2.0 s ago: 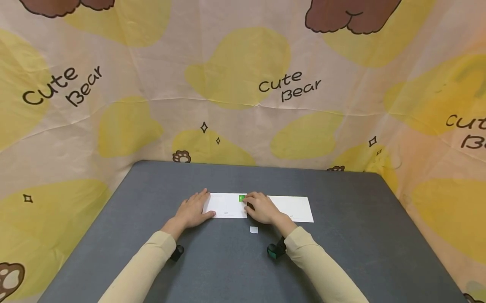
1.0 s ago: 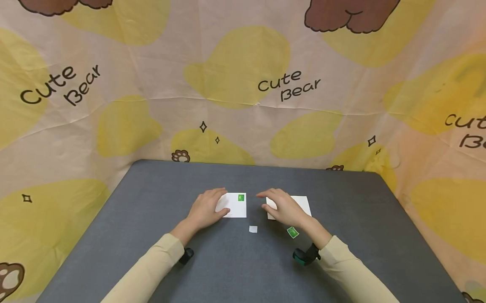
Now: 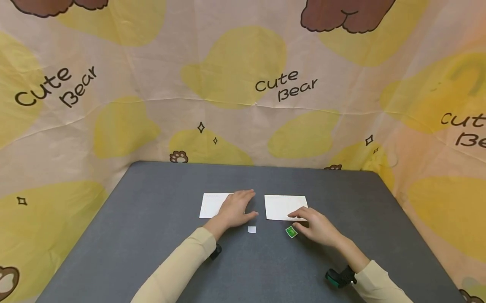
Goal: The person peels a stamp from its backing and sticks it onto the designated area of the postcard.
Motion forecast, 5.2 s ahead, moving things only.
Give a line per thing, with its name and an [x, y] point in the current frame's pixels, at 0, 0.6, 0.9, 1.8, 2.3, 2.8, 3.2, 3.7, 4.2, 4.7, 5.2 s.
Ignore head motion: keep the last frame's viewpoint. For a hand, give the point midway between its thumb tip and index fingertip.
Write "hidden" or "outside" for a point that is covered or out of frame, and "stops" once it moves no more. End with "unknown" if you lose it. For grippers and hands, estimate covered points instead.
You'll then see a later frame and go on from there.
green postage stamp: [291, 231] [291, 231] [290, 232] [290, 231] [290, 230] [289, 226] [291, 223] [288, 218] [281, 212] [273, 211] [264, 210]
left hand: [253, 204] [266, 207] stops
right hand: [288, 221] [291, 230] [290, 232] [290, 233] [289, 231] [288, 227] [290, 224] [287, 220] [280, 212] [273, 207] [265, 207]

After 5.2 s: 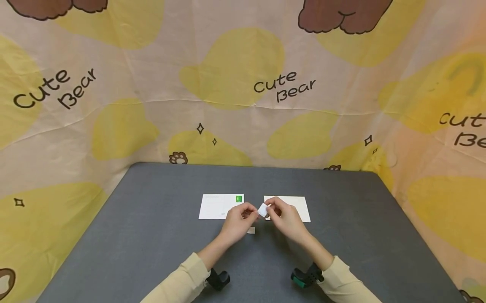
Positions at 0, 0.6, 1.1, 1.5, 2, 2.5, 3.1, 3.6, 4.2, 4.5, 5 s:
green postage stamp: [263, 210] [254, 212] [252, 214] [252, 215] [251, 217] [252, 217] [249, 218] [246, 216] [248, 215] [249, 214] [252, 216]
small white stamp backing paper: hidden hidden hidden hidden hidden hidden [256, 214] [265, 221] [268, 231] stops
left hand: [256, 214] [247, 215] [250, 217] [249, 218] [247, 219] [247, 219] [241, 220] [239, 219] [240, 217] [241, 217] [245, 217]
right hand: [264, 207] [257, 212] [253, 216] [251, 218] [249, 218] [252, 217] [259, 213] [268, 220] [271, 229] [270, 227] [262, 215]

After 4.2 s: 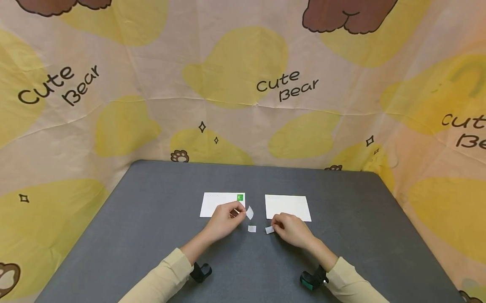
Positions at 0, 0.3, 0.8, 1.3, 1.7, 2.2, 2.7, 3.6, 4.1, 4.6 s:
green postage stamp: [250, 213] [251, 213] [254, 214] [257, 215] [259, 212] [258, 209] [257, 208] [258, 204] stops
left hand: [242, 215] [243, 215] [246, 216] [250, 218] [251, 216] [252, 211] [251, 210] [251, 207] [254, 207] [256, 213]
right hand: [272, 228] [271, 226] [264, 214] [259, 214] [262, 211] [261, 211] [259, 212] [261, 210] [261, 212] [263, 206]

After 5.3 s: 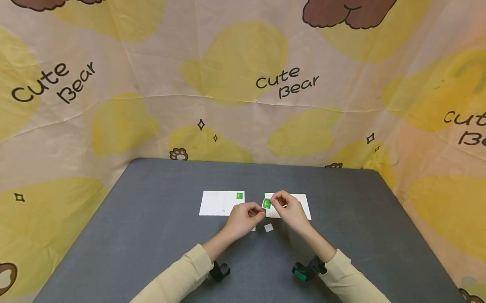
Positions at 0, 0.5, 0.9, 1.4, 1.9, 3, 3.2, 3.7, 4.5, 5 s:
green postage stamp: [267, 204] [281, 199] [292, 194] [300, 191] [302, 196] stops
left hand: [261, 214] [261, 209] [265, 203] [267, 203] [268, 205] unknown
right hand: [269, 202] [282, 197] [292, 193] [301, 189] [303, 193] stops

